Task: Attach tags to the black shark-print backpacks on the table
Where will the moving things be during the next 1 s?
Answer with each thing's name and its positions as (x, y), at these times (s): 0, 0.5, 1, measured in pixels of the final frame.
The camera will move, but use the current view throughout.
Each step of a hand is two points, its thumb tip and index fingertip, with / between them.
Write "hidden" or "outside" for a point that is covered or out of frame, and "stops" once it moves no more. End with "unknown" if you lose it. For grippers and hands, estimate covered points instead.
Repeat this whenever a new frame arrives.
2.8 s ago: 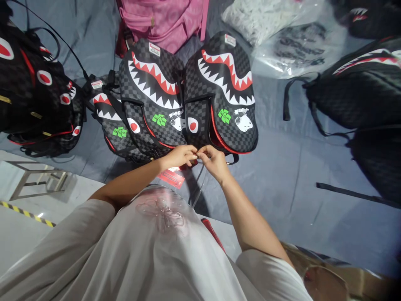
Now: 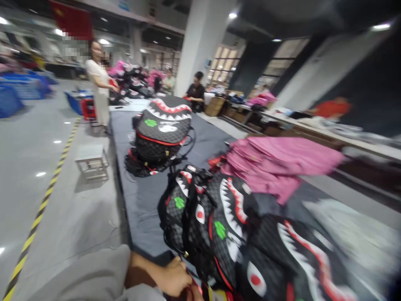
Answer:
left hand: (189, 292)/(189, 289) (181, 274)/(183, 281) (178, 273)/(183, 279)

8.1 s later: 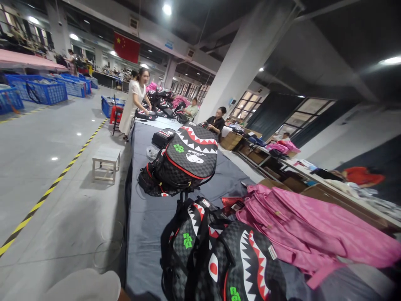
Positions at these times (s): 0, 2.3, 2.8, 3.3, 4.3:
red and yellow hang tag: hidden outside (192, 295) (189, 296) (184, 298)

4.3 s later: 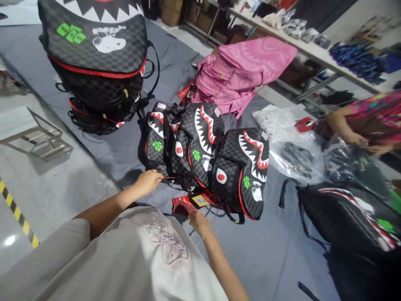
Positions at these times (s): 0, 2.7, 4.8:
left hand: (160, 178)/(164, 179) (172, 177)/(172, 179) (174, 183)/(173, 183)

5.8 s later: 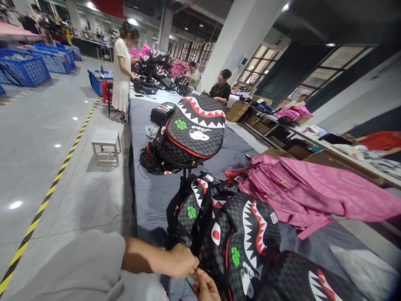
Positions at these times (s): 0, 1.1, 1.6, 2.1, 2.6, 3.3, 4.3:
red and yellow hang tag: hidden hidden (192, 282) (187, 275) (182, 262) (186, 268) (186, 268)
left hand: (189, 272)/(191, 270) (190, 268)/(193, 270) (192, 274)/(190, 271) (187, 268)/(187, 269) (176, 274)/(178, 272) (160, 228)/(160, 230) (166, 228)/(166, 229)
right hand: (197, 268)/(196, 272) (204, 265)/(201, 271) (197, 272)/(196, 281) (194, 274)/(190, 279) outside (170, 258)/(172, 248) (165, 240)/(163, 241)

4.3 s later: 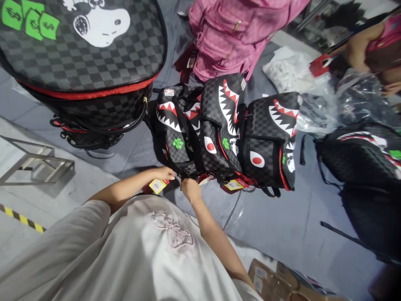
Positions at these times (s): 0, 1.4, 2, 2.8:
red and yellow hang tag: (157, 186) (174, 180) (170, 186) (170, 188)
right hand: (180, 183)/(180, 186) (178, 171)/(179, 174) (177, 174)/(177, 177) (175, 176)/(175, 181)

